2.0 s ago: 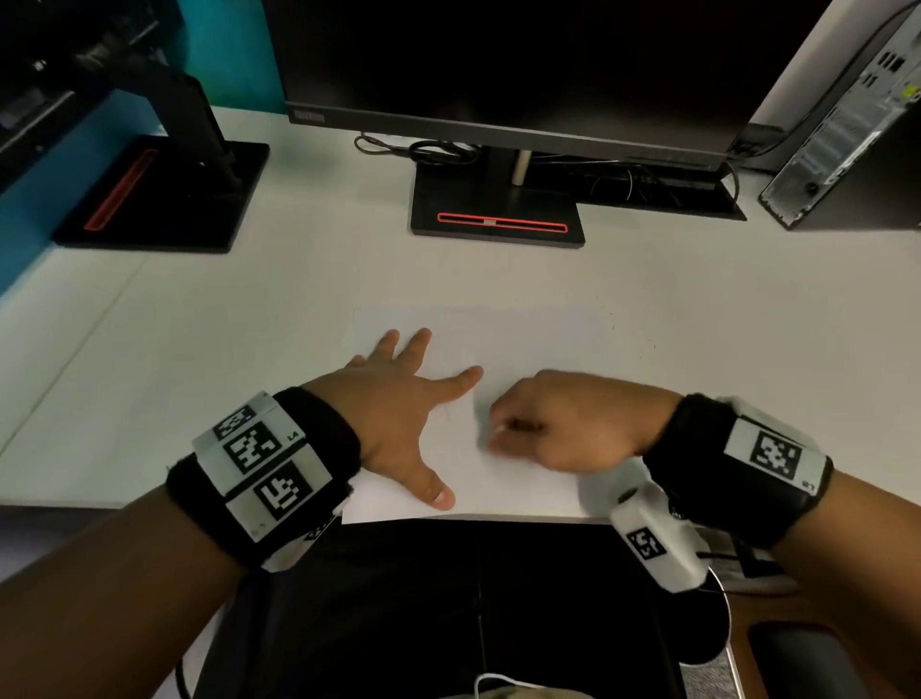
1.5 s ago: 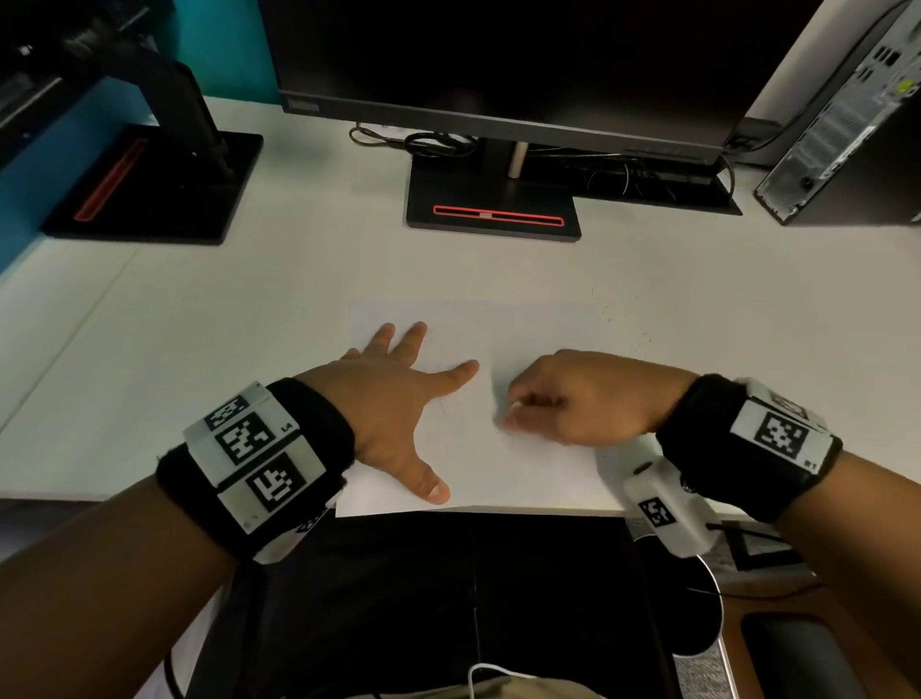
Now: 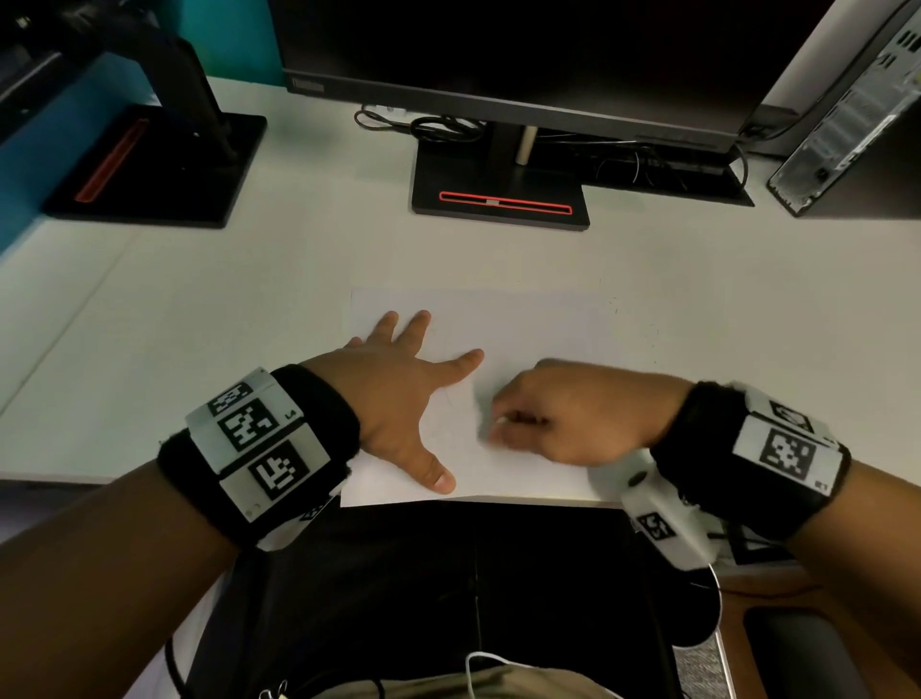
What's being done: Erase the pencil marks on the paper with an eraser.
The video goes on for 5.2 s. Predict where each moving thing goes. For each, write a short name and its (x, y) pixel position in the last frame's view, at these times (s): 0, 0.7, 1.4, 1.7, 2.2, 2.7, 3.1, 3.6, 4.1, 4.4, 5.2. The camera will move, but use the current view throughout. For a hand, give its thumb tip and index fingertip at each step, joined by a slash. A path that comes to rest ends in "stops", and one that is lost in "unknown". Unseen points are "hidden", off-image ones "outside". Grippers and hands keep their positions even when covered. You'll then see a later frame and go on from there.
small white eraser: hidden (488, 403) (473, 386) (473, 382) (450, 430) (475, 364) (465, 363) (457, 383) hidden hidden hidden
left hand: (448, 490)/(479, 347) (448, 491)/(479, 347) (449, 491)/(477, 349) (448, 492)/(478, 351) (442, 492)/(446, 329) (445, 491)/(434, 326) (447, 490)/(433, 326) (447, 492)/(433, 326) (445, 492)/(432, 327) (446, 489)/(434, 326) (429, 437)/(416, 308)
right hand: (486, 428)/(533, 439) (476, 408)/(525, 422) (471, 391)/(497, 412) (467, 389)/(498, 412) (444, 436)/(483, 452) (461, 372)/(506, 385) (453, 369)/(498, 384) (445, 390)/(483, 405) (449, 335)/(493, 352) stops

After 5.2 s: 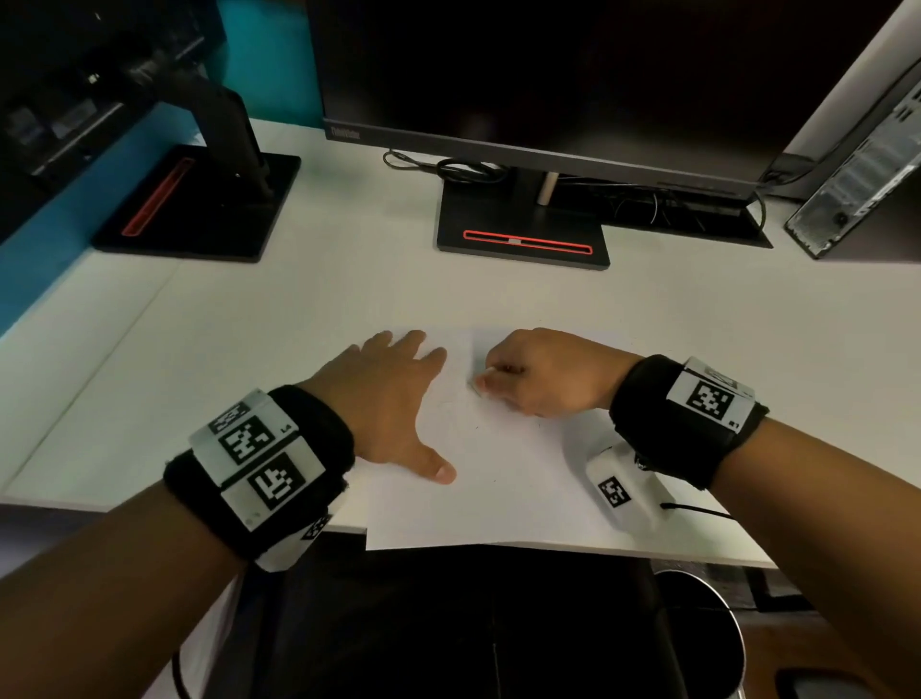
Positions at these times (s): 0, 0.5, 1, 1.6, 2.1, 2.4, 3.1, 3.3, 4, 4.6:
right hand: (476, 375)/(517, 397) (452, 402)/(488, 421) (462, 358)/(504, 377) (453, 353)/(498, 371) (445, 363)/(489, 381) (444, 361)/(487, 378) (443, 342)/(486, 362) (437, 334)/(477, 352) (462, 328)/(503, 349) (464, 342)/(504, 359)

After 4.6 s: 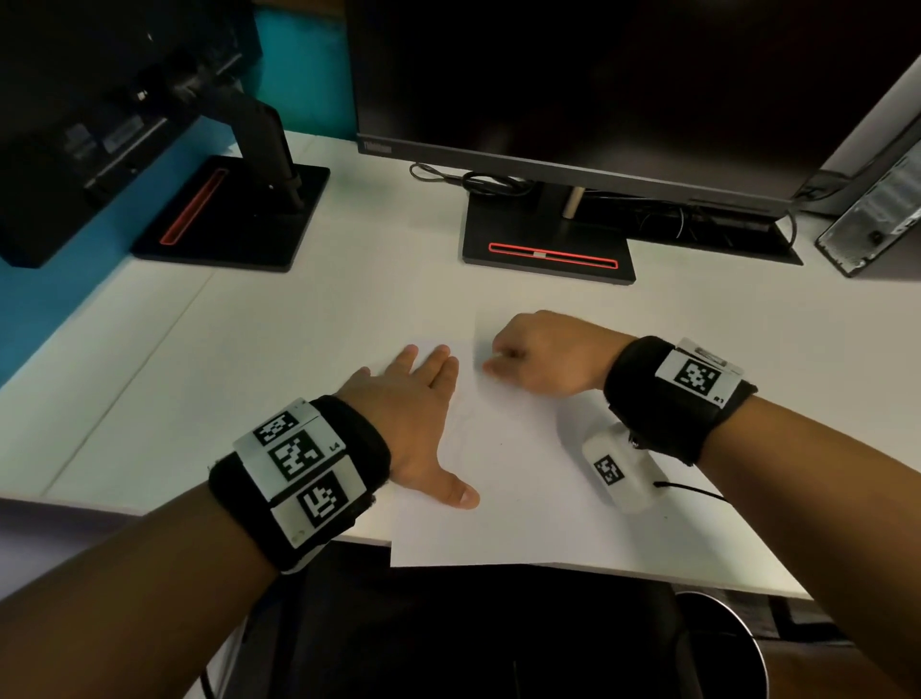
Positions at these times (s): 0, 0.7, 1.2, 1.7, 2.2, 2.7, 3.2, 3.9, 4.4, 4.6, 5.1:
white sheet of paper: (528, 450) (535, 448) (549, 446) (546, 448) (548, 449) (579, 393) (564, 431) (560, 449) (555, 467) stops
small white eraser: hidden (602, 419) (619, 403) (617, 396) (664, 399) (589, 435) (554, 466) (620, 365) (585, 356) (522, 379) (553, 319)
left hand: (473, 503)/(451, 359) (458, 519)/(452, 357) (454, 527)/(454, 355) (447, 534)/(465, 355) (439, 536)/(465, 358) (428, 540)/(470, 363) (467, 525)/(475, 375) (461, 538)/(461, 363) (453, 558)/(462, 372) (455, 558)/(461, 371) (456, 558)/(457, 366)
right hand: (490, 356)/(530, 375) (602, 415)/(590, 443) (613, 400)/(605, 414) (616, 399)/(598, 403) (655, 393)/(642, 400) (585, 417)/(579, 447) (550, 447)/(531, 508) (614, 367)/(597, 379) (582, 361)/(562, 373) (529, 374)/(509, 389) (557, 323)/(536, 330)

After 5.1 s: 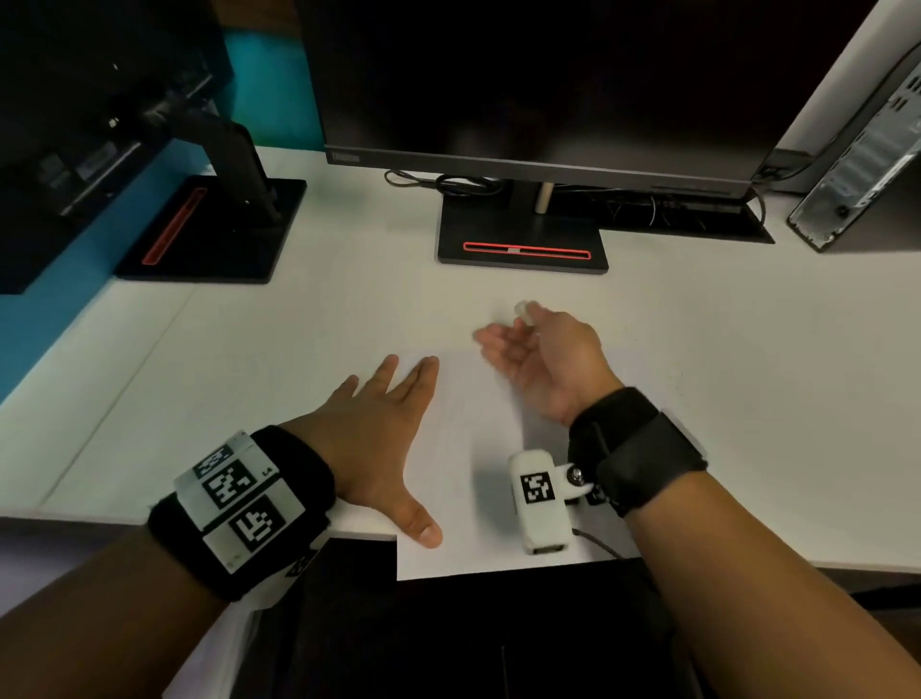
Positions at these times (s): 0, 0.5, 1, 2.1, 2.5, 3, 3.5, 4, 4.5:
white sheet of paper: (530, 454) (530, 454) (530, 454) (530, 454) (530, 454) (530, 454) (530, 454) (553, 461) (558, 458)
small white eraser: (524, 311) (626, 305) (649, 326) hidden hidden hidden (594, 300) hidden hidden
left hand: (438, 546)/(433, 362) (432, 548)/(443, 373) (432, 548)/(445, 375) (457, 512)/(447, 374) (456, 515)/(444, 376) (459, 515)/(446, 377) (460, 514)/(443, 371) (479, 522)/(443, 369) (477, 522)/(441, 369)
right hand: (528, 315)/(508, 322) (620, 306)/(611, 310) (636, 327)/(638, 340) (492, 367)/(511, 397) (506, 351)/(530, 378) (557, 354)/(567, 373) (588, 302)/(575, 313) (481, 371)/(504, 400) (460, 380)/(495, 404)

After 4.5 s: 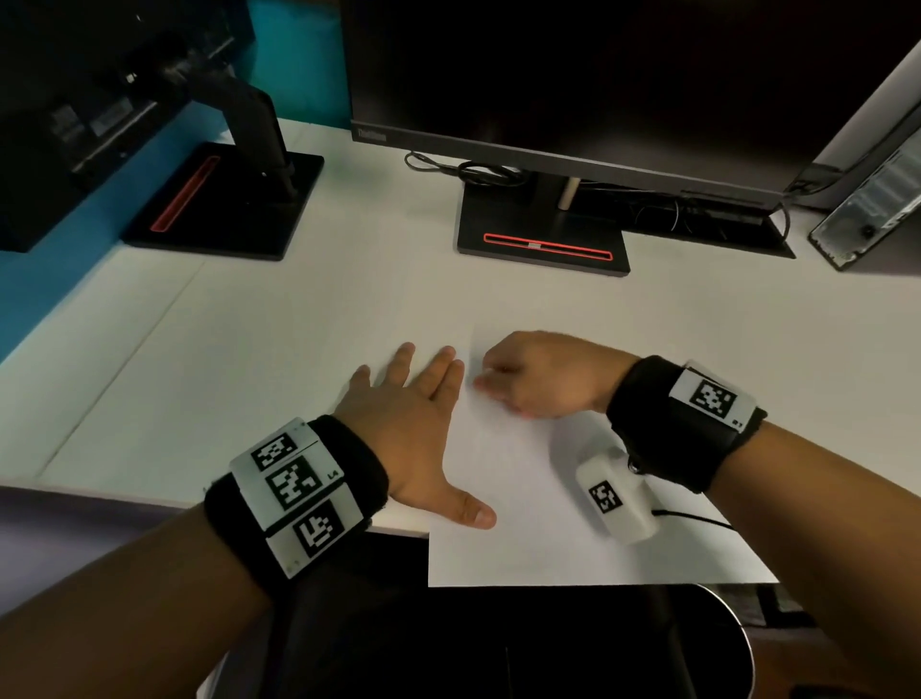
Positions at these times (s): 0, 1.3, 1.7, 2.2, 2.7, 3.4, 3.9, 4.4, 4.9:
white sheet of paper: (576, 463) (577, 462) (577, 462) (577, 462) (577, 462) (577, 462) (577, 462) (582, 452) (591, 445)
small white eraser: hidden hidden hidden hidden hidden (507, 449) (518, 442) (532, 437) (516, 429)
left hand: (490, 522)/(457, 363) (493, 524)/(457, 364) (494, 524)/(458, 364) (493, 524)/(457, 363) (492, 523)/(458, 364) (493, 524)/(457, 364) (493, 523)/(457, 363) (495, 517)/(456, 361) (494, 507)/(482, 379)
right hand: (477, 375)/(512, 402) (480, 414)/(520, 435) (497, 397)/(542, 419) (493, 434)/(537, 450) (486, 404)/(526, 424) (498, 452)/(541, 467) (509, 447)/(543, 464) (527, 437)/(575, 454) (512, 434)/(549, 454)

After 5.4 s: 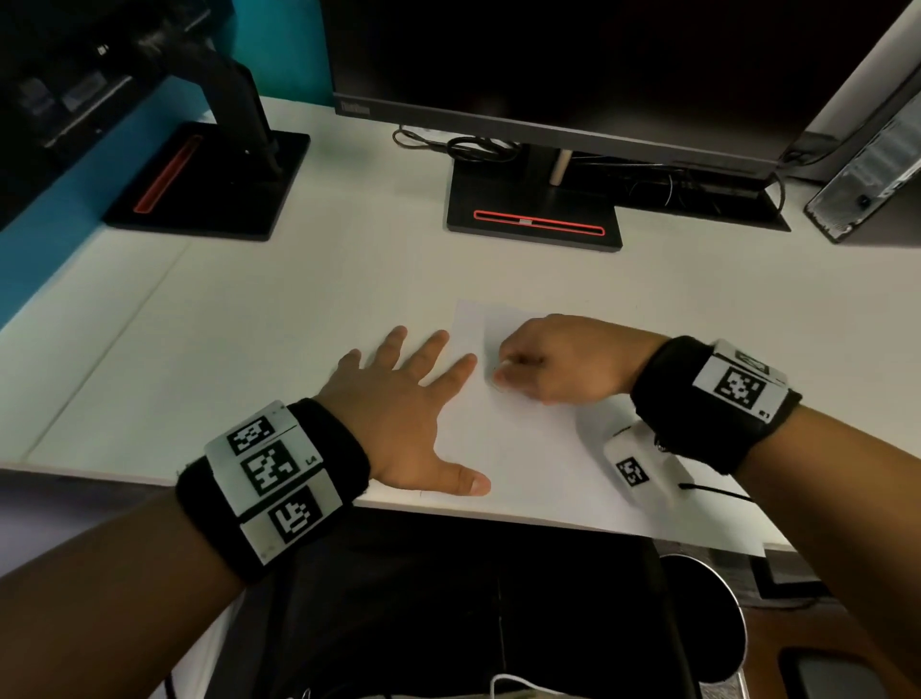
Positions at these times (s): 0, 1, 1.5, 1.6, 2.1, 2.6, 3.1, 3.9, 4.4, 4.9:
right hand: (491, 373)/(529, 390) (469, 395)/(509, 413) (474, 403)/(519, 419) (469, 410)/(505, 427) (481, 409)/(525, 425) (485, 440)/(533, 455) (499, 420)/(547, 433) (502, 426)/(549, 443) (499, 434)/(541, 451) (531, 415)/(580, 431)

